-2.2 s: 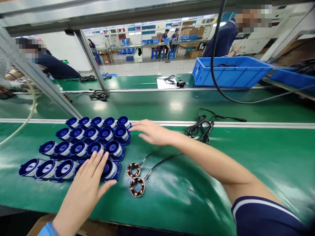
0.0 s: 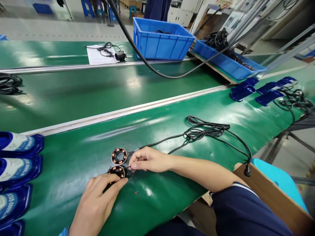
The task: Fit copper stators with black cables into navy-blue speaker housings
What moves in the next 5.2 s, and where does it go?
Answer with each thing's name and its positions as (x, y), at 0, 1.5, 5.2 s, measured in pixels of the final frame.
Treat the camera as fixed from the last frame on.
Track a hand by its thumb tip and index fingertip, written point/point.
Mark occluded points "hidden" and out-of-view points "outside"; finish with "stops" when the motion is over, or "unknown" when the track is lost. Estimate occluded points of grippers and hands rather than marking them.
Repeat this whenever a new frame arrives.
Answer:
left hand: (119, 186)/(127, 179) (115, 187)/(115, 176) unknown
right hand: (131, 169)/(130, 169) (148, 169)/(142, 163) (159, 116)/(155, 103)

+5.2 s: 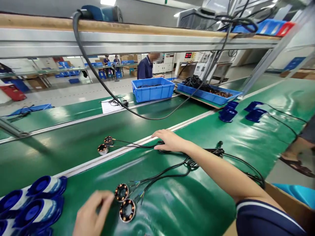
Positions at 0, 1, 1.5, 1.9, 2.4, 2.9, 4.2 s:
copper stator with black cable: (103, 149) (122, 165) (127, 165) (128, 163) (128, 174) (126, 176) (126, 176)
copper stator with black cable: (109, 141) (122, 154) (126, 153) (126, 152) (126, 152) (126, 152) (121, 186)
thick black heat gun cord: (125, 108) (125, 108) (125, 108) (125, 108) (125, 108) (125, 108) (105, 130)
right hand: (157, 148)/(153, 138) (203, 126)/(201, 123) (200, 141)/(196, 134) (153, 148)/(149, 147) (135, 163)/(137, 167) (132, 143)/(132, 145) (135, 46)/(113, 63)

